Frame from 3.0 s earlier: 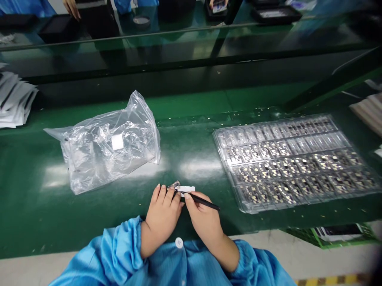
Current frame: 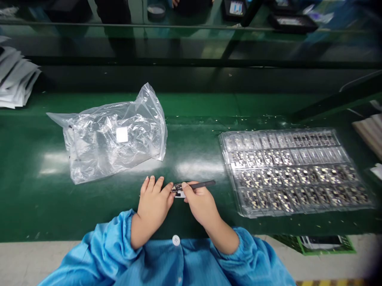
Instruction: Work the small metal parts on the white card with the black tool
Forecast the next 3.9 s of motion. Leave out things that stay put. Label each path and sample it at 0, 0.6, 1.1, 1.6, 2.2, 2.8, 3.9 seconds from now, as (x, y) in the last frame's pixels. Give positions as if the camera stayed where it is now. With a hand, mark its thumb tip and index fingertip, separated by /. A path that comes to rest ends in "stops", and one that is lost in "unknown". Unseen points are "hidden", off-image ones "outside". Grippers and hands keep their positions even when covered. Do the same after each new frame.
right hand: (184, 182)/(181, 189) (183, 182)/(181, 188) (183, 182)/(181, 188) (183, 182)/(181, 188) (183, 182)/(180, 188) (185, 181)/(183, 186) (190, 176)/(188, 177)

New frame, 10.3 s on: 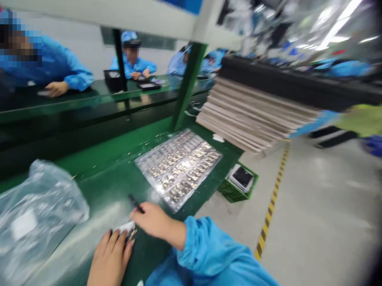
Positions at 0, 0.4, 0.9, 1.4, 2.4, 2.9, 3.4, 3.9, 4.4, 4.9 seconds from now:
black tweezers: (137, 206) (159, 214) (153, 231) (157, 222) (152, 223) stops
left hand: (132, 246)/(127, 234) (130, 246)/(128, 237) (133, 254)/(133, 242) (135, 248)/(134, 238) stops
right hand: (133, 215)/(135, 220) (153, 209)/(149, 220) (137, 238)/(141, 238) (142, 229)/(144, 228) (139, 229)/(140, 232) (139, 226)/(141, 235) stops

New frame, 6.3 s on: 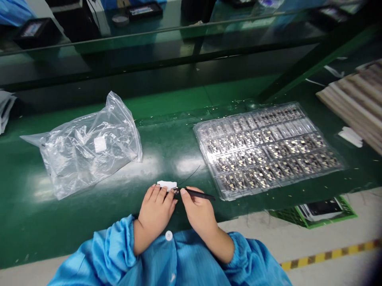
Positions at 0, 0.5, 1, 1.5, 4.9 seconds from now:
black tweezers: (197, 194) (200, 192) (200, 193) (204, 191) (245, 124)
right hand: (183, 189)/(180, 192) (185, 188)/(183, 190) (185, 188)/(184, 189) (192, 190)/(192, 187) (231, 126)/(225, 130)

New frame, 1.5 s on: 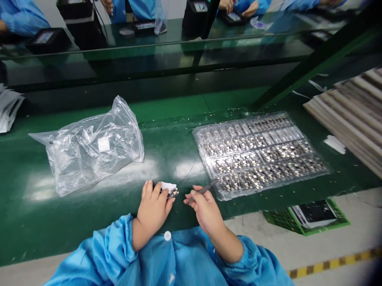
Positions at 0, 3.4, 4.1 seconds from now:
black tweezers: (202, 191) (240, 128) (178, 186)
small circuit board with metal parts: hidden (222, 129) (167, 192)
right hand: (191, 190)/(191, 187) (226, 130)/(221, 134) (168, 194)/(167, 192)

